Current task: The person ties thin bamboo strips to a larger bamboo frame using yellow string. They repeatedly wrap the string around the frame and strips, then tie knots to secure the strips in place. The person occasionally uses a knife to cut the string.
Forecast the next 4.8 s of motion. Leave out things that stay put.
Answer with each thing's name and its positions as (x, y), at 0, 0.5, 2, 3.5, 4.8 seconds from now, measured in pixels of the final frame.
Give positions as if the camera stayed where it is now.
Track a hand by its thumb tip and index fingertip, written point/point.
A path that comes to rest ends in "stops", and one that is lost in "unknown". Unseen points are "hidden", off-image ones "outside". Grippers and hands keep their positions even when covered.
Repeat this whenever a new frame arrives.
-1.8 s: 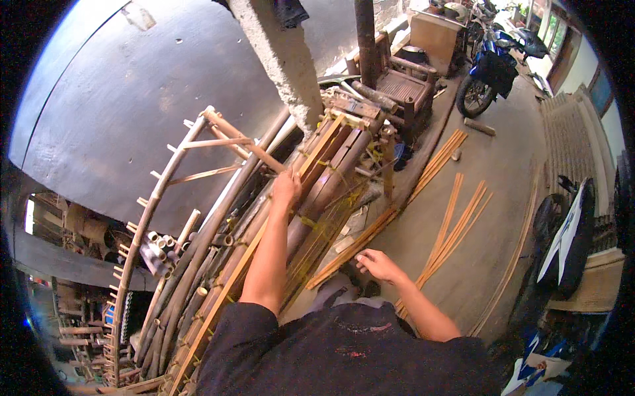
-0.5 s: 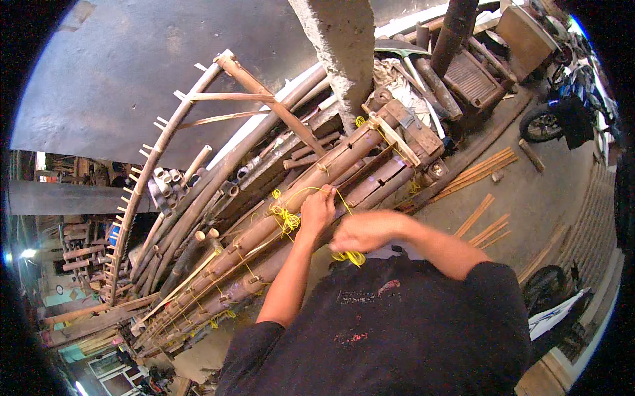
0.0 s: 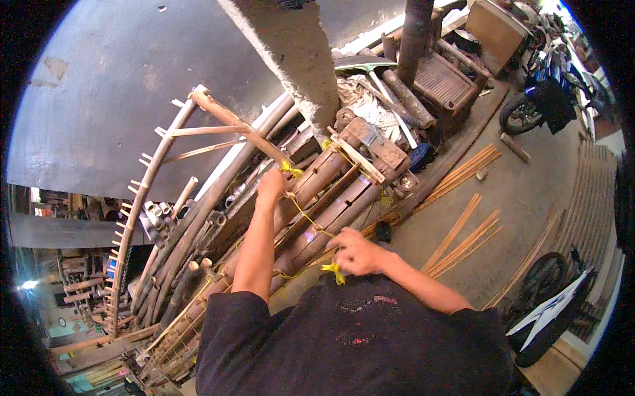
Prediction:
yellow string: (335, 148) (334, 173) (362, 169) (363, 153) (363, 153)
left hand: (289, 173)/(282, 174) (352, 179)/(345, 172) (267, 131)/(269, 133) (271, 250)/(274, 246) (142, 201)/(146, 200)
right hand: (344, 255)/(344, 251) (341, 180)/(338, 186) (465, 211)/(456, 205) (237, 223)/(248, 216) (317, 278)/(309, 284)

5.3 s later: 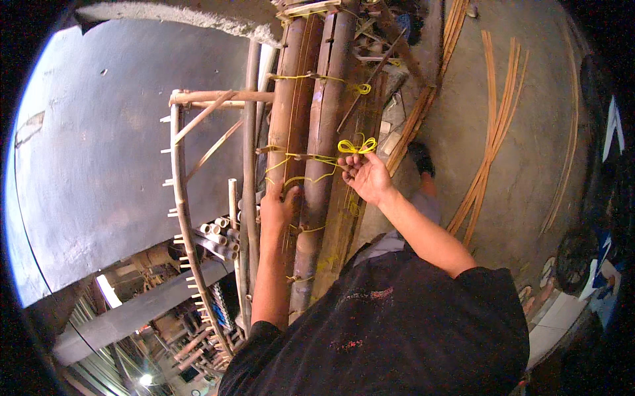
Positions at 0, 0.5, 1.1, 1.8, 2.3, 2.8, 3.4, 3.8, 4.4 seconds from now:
thin bamboo strip: (291, 178) hidden hidden hidden (287, 202) (287, 223) (279, 256) (282, 230) (286, 249)
yellow string: (317, 158) (316, 154) (308, 157) (319, 156) (292, 152) stops
yellow string: (303, 230) (303, 230) (303, 230) (303, 230) (303, 230) (302, 217) (236, 227) (290, 218) (300, 192)
yellow string: hidden hidden hidden hidden hidden hidden hidden (259, 250) (296, 253)
left hand: (294, 189)/(282, 182) (258, 182)/(257, 189) (247, 131)/(248, 133) (235, 178)/(240, 177) (288, 222)/(284, 216) (292, 215)/(289, 213) (286, 212)/(291, 209) (242, 199)/(252, 196) (287, 263)/(282, 258)
right hand: (366, 149)/(360, 161) (356, 151)/(352, 164) (354, 151)/(352, 165) (357, 147)/(354, 156) (315, 224)/(313, 234) (334, 200)/(328, 207) (241, 223)/(255, 216) (320, 254)/(334, 250) (289, 273)/(288, 277)

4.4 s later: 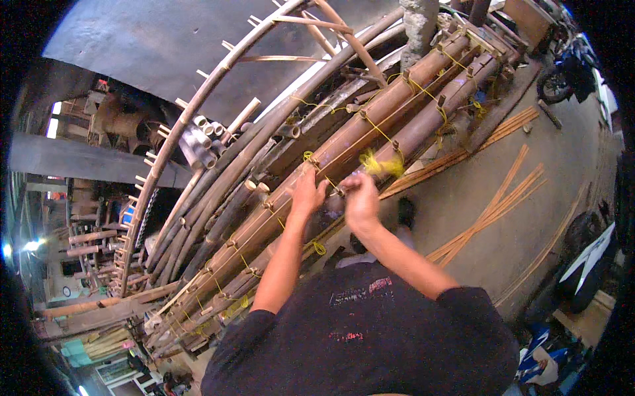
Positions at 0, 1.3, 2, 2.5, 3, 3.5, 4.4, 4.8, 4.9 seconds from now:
thin bamboo strip: (322, 172) (284, 204) hidden hidden hidden hidden (270, 224) stops
yellow string: (362, 170) (337, 185) stops
yellow string: (298, 236) (298, 236) (304, 244) (295, 240) (290, 240) (292, 243) (296, 218) (263, 209) (242, 252)
left hand: (318, 184)/(312, 178) (262, 195)/(261, 196) (263, 219)/(259, 216) (260, 220)/(259, 218) (260, 229)/(263, 220) (264, 227)/(263, 223) (286, 215)/(283, 208) stops
right hand: (345, 185)/(336, 190) (316, 241)/(306, 247) (301, 247)/(289, 251) (305, 247)/(296, 248) (310, 249)/(301, 251) (305, 258)/(297, 261) (314, 226)/(306, 231) (259, 235)/(262, 235) (247, 231)/(259, 221)

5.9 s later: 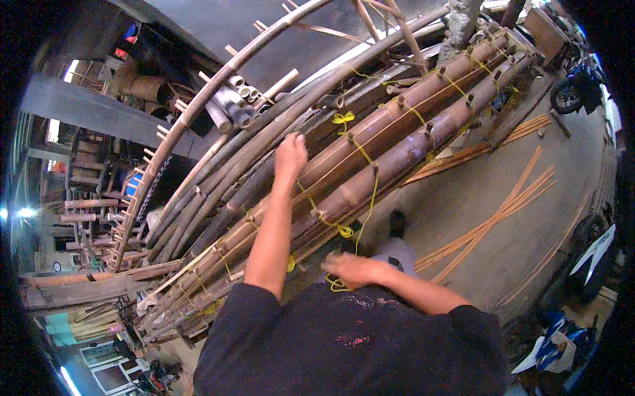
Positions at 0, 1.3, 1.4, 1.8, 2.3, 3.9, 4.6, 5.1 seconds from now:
yellow string: (371, 173) (349, 156) (349, 156) hidden hidden hidden hidden hidden
yellow string: (317, 210) (295, 209) (296, 193) (249, 243) stops
yellow string: hidden hidden hidden (259, 243) (252, 258) (209, 254) (226, 266) (222, 273)
yellow string: hidden hidden hidden hidden hidden hidden (209, 292) (157, 269)
left hand: (302, 140)/(300, 141) (280, 152)/(281, 156) (279, 154)/(279, 155) (268, 234)/(260, 224) (260, 228)/(262, 224) (231, 256)/(234, 251) (203, 234)/(204, 229) (214, 279)/(210, 270)
right hand: (340, 271)/(326, 259) (319, 255)/(328, 253) (313, 258)/(313, 249) (254, 251)/(251, 256) (240, 250)/(252, 254) (207, 274)/(220, 272) (235, 310)/(235, 300) (179, 283)/(185, 279)

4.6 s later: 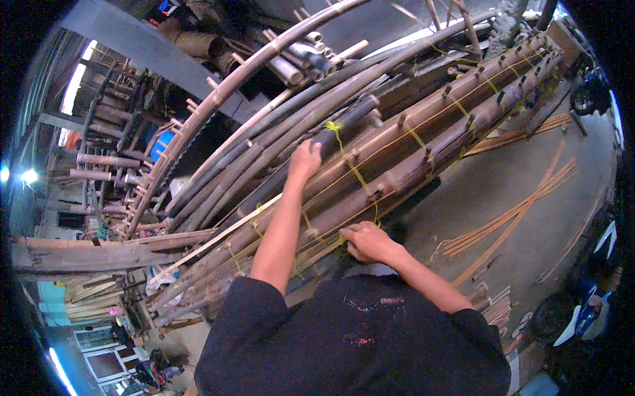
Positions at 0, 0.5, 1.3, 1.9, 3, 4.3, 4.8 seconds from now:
yellow string: (308, 223) (226, 188) (304, 214) (305, 213) (305, 213) (305, 213) hidden
yellow string: hidden hidden (285, 264) (235, 250) (293, 250) (281, 233) hidden
yellow string: hidden hidden hidden hidden (244, 261) (239, 254) (316, 220)
left hand: (314, 144)/(309, 143) (310, 209)/(303, 199) (290, 160)/(292, 163) (274, 241)/(274, 235) (232, 217)/(232, 218) (226, 217)/(231, 218) (295, 193)/(296, 182)
right hand: (346, 246)/(344, 234) (262, 208)/(268, 206) (315, 262)/(323, 258) (242, 248)/(246, 249) (302, 259)/(297, 259) (252, 296)/(261, 297) (328, 276)/(334, 271)

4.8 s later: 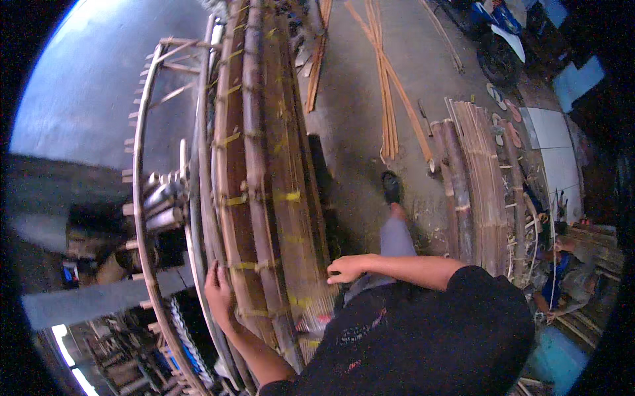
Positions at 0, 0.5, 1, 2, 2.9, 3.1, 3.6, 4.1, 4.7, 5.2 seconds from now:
thin bamboo strip: (381, 74) (381, 74) (382, 86) outside (238, 3) outside (237, 15) outside outside outside
yellow string: hidden hidden hidden hidden (253, 11) (253, 11) (253, 11) (253, 11) (241, 19) outside
left hand: (224, 269)/(219, 263) (402, 160)/(398, 161) (400, 175)/(399, 174) (262, 73)/(264, 78) (209, 128)/(210, 142) (232, 49)/(227, 58) outside outside/(244, 1) (251, 2)/(249, 6) outside/(247, 4)
right hand: (329, 283)/(333, 275) (390, 142)/(393, 145) (385, 130)/(389, 129) (313, 107)/(306, 101) (305, 71)/(308, 77) (318, 45)/(321, 52) (312, 6)/(313, 11) outside/(294, 3) outside outside

